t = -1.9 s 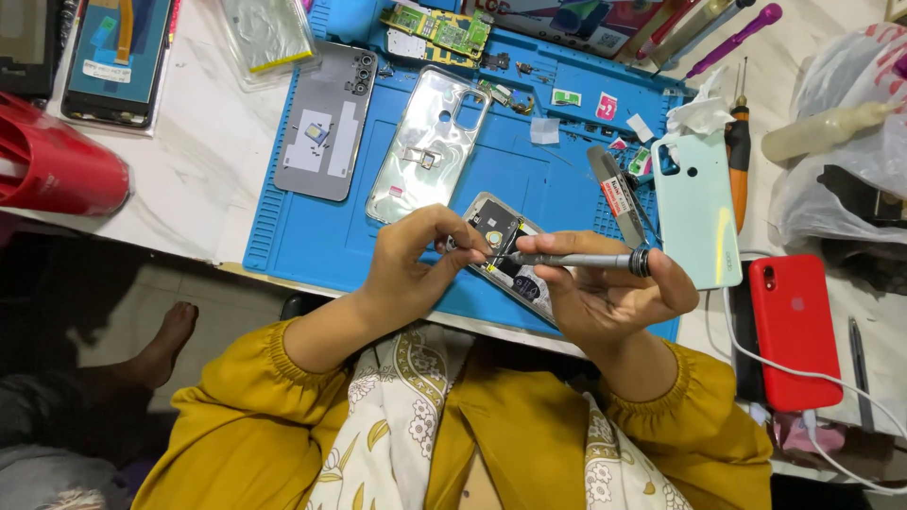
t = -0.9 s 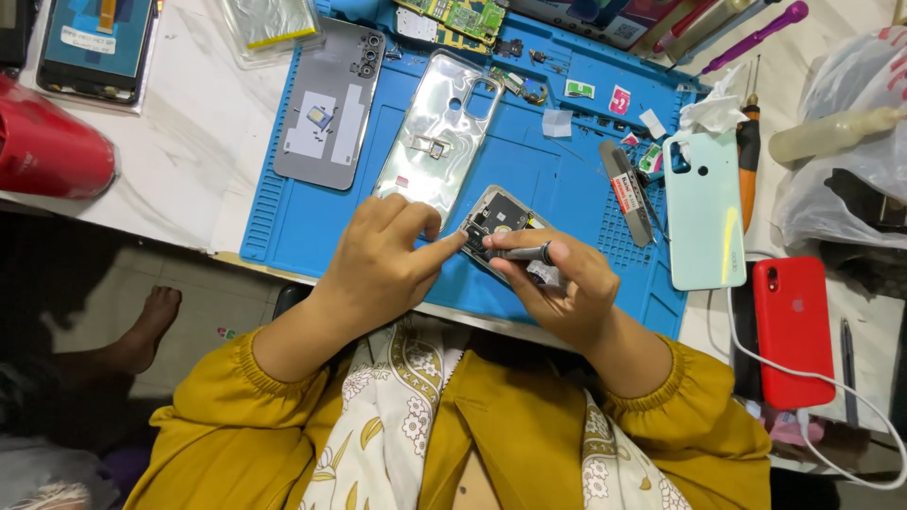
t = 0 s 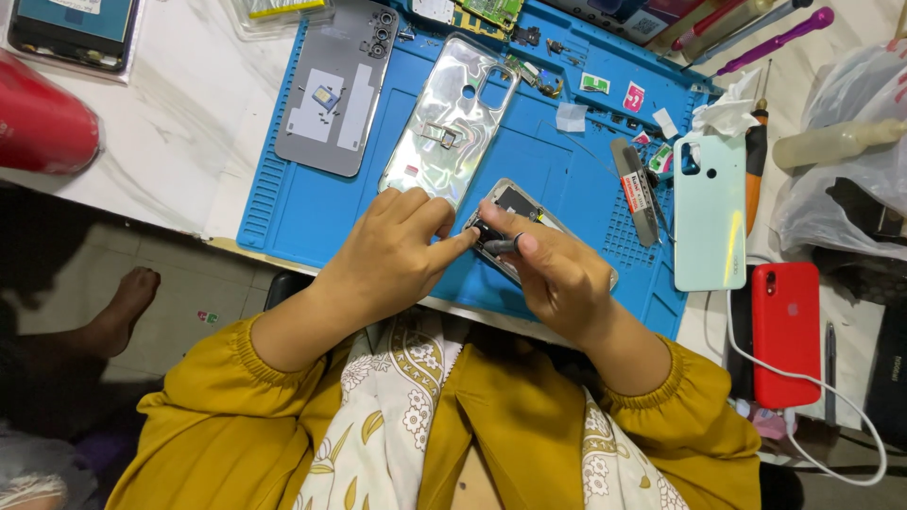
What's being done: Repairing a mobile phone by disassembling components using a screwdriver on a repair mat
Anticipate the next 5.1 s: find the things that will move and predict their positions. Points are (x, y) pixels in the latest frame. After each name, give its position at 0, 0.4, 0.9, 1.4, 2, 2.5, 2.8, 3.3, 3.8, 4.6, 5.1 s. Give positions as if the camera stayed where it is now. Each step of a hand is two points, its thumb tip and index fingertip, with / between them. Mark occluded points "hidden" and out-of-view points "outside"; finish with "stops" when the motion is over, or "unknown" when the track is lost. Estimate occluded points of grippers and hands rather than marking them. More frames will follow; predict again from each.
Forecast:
gray precision screwdriver: (502, 245) (504, 248) (515, 256) (515, 265) (512, 257) (508, 254) (514, 248) (512, 247) (512, 252) (531, 241) (530, 243)
left hand: (444, 225)/(468, 235) (381, 176)/(388, 185) (389, 165)/(374, 181) (380, 173)/(391, 189) (360, 146)/(379, 155) (385, 184)/(391, 189) (405, 168)/(393, 177) (391, 197)/(388, 197) (401, 186)/(393, 184) (400, 161)/(401, 174) (407, 176)/(406, 186)
right hand: (492, 247)/(513, 239) (491, 255)/(496, 248) (492, 265)/(537, 255) (491, 263)/(525, 250) (490, 262)/(523, 247) (484, 257)/(519, 244) (487, 253)/(527, 229) (487, 251)/(528, 227) (492, 258)/(534, 247) (503, 252)/(566, 215) (500, 251)/(562, 217)

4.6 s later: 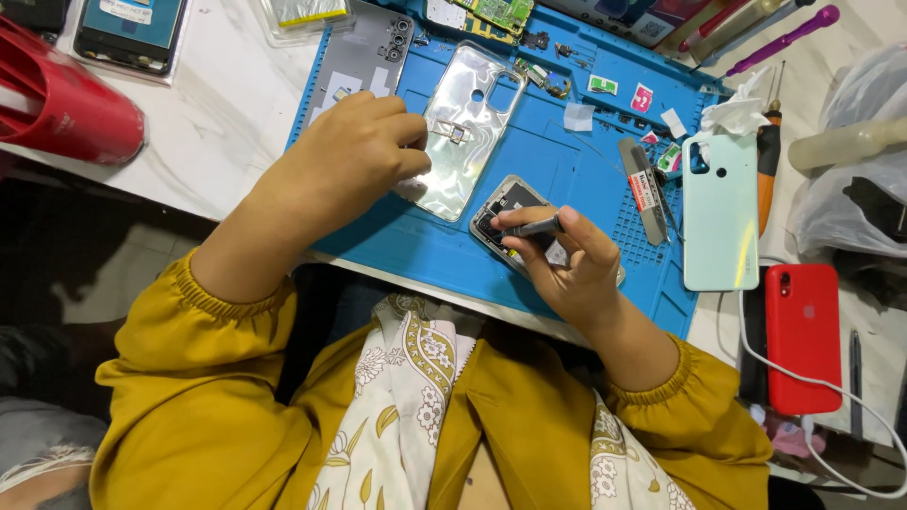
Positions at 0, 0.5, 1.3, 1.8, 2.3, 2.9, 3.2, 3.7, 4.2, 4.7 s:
gray precision screwdriver: (531, 229) (531, 230) (538, 230) (608, 263) (590, 255) (581, 235) (613, 199) (554, 155) (536, 164) (518, 173)
left hand: (412, 156)/(412, 168) (418, 171)/(417, 180) (429, 193)/(425, 192) (506, 225)/(498, 231) (514, 230)/(506, 235) (514, 227)/(514, 222) (475, 225)/(480, 224) (461, 242)/(474, 231) (465, 243)/(475, 231) (393, 161)/(399, 162)
right hand: (506, 242)/(563, 202) (503, 240)/(559, 204) (510, 240)/(572, 204) (551, 266)/(699, 273) (542, 258)/(673, 263) (544, 239)/(651, 229) (576, 214)/(682, 184) (521, 173)/(593, 117) (510, 182)/(568, 130) (507, 183)/(530, 148)

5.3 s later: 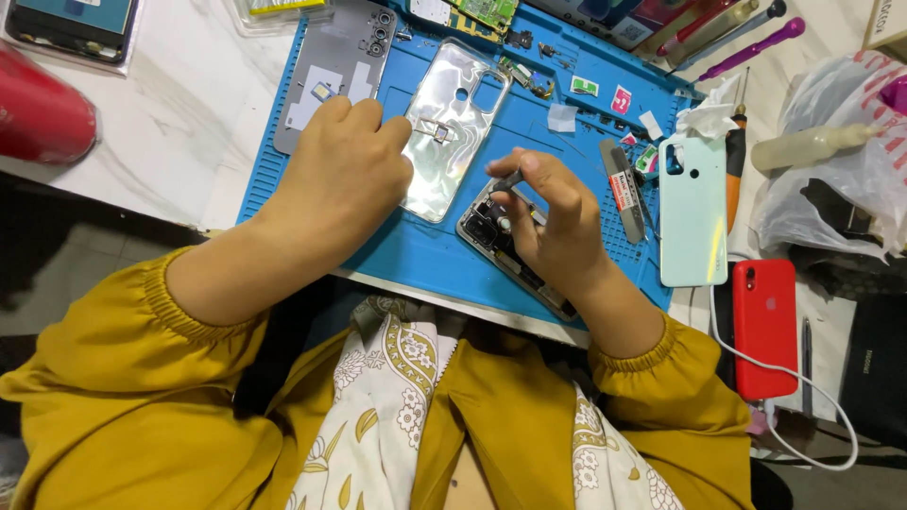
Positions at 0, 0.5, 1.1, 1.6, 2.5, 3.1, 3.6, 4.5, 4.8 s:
gray precision screwdriver: (507, 180) (512, 186) (523, 187) (525, 180) (535, 177) (530, 181) (580, 181) (621, 260) (629, 265)
left hand: (368, 151)/(381, 168) (377, 161)/(385, 167) (377, 136)/(386, 139) (402, 123)/(395, 140) (378, 154)/(395, 159) (402, 128)/(402, 128) (447, 143)/(449, 150) (504, 227)/(497, 214) (505, 231)/(502, 222)
right hand: (488, 189)/(513, 162) (493, 192)/(523, 170) (499, 191)/(546, 183) (489, 192)/(545, 173) (515, 191)/(559, 161) (511, 190)/(546, 153) (543, 195)/(635, 154) (580, 266)/(734, 280) (586, 273)/(742, 290)

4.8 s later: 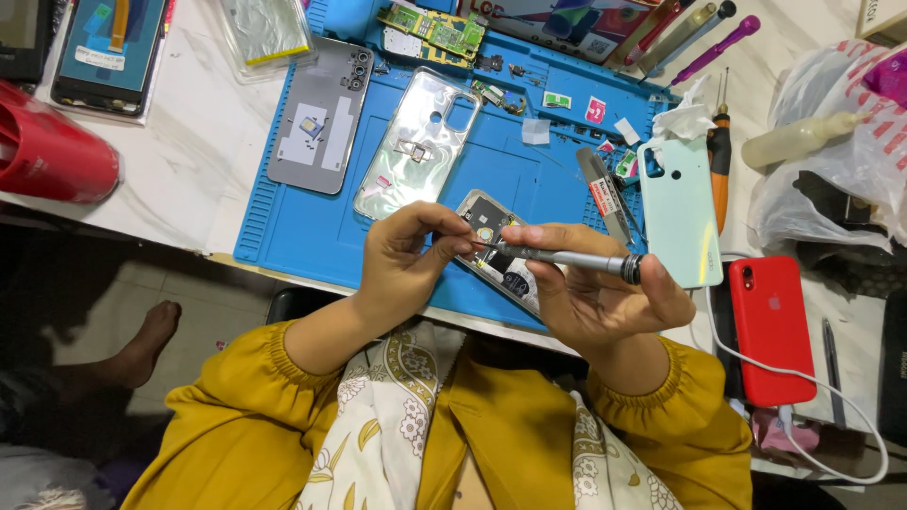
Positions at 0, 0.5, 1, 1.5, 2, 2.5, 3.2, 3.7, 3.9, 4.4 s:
gray precision screwdriver: (564, 258) (556, 256) (543, 244) (658, 275) (616, 303) (611, 299) (594, 290) (594, 289) (605, 298) (602, 296)
left hand: (473, 239)/(468, 231) (471, 237)/(468, 230) (482, 236)/(482, 223) (522, 324)/(522, 296) (515, 322)/(513, 299) (515, 319)/(512, 298) (514, 320)/(511, 297) (517, 324)/(512, 298) (515, 324)/(511, 298) (410, 195)/(410, 195)
right hand: (535, 270)/(658, 272) (529, 269)/(645, 267) (519, 256)/(620, 241) (630, 286)/(739, 276) (595, 309)/(664, 296) (589, 305)/(654, 291) (568, 294)/(611, 287) (581, 293)/(615, 271) (573, 303)/(640, 296) (585, 301)/(629, 285)

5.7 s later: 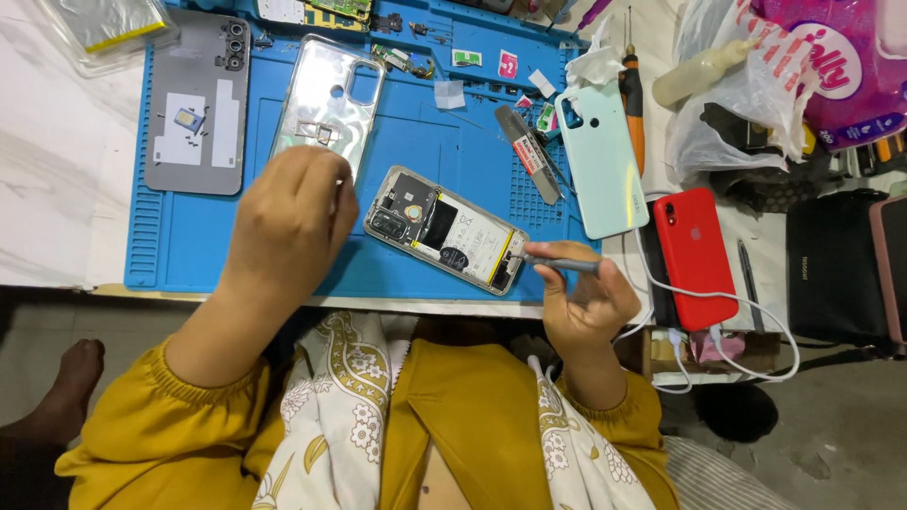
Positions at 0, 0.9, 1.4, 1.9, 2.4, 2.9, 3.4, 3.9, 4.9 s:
gray precision screwdriver: (567, 264) (600, 283) (624, 275) (587, 282) (569, 282) (566, 278) (518, 263) (541, 279) (546, 281)
left hand: (340, 176)/(340, 180) (488, 250)/(480, 257) (507, 271)/(510, 269) (499, 259)/(494, 267) (501, 269)/(497, 276) (502, 268)/(496, 275) (508, 270)/(487, 283) (501, 272)/(494, 278) (488, 276)/(493, 277)
right hand: (535, 269)/(607, 258) (565, 278)/(658, 313) (591, 272)/(687, 291) (558, 289)/(639, 293) (542, 287)/(614, 286) (540, 284)/(606, 275) (521, 277)/(520, 256) (529, 283)/(552, 272) (524, 285)/(561, 283)

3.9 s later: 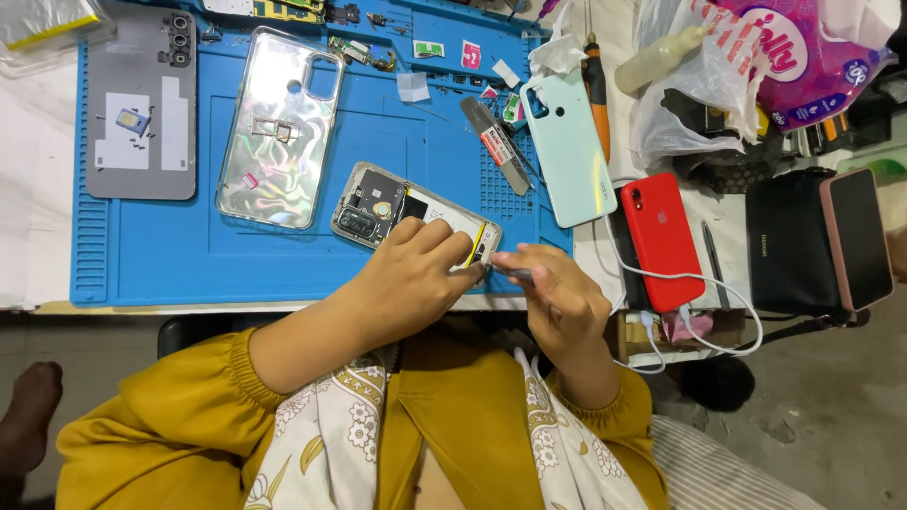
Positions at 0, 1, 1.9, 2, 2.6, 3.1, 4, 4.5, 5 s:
gray precision screwdriver: (516, 272) (521, 273) (526, 269) (528, 269) (528, 265) (532, 266) (572, 266) stops
left hand: (477, 267)/(470, 273) (464, 271)/(469, 272) (444, 258)/(447, 267) (379, 221)/(387, 230) (218, 197)/(219, 203) (229, 187)/(227, 191) (464, 223)/(459, 240) (490, 239)/(487, 240) (494, 247)/(491, 245)
right hand: (504, 276)/(526, 264) (501, 279)/(536, 274) (504, 275)/(546, 266) (506, 276)/(554, 267) (510, 276)/(560, 259) (513, 275)/(571, 267) (545, 270)/(628, 276) (550, 268)/(627, 273) (555, 267)/(631, 273)

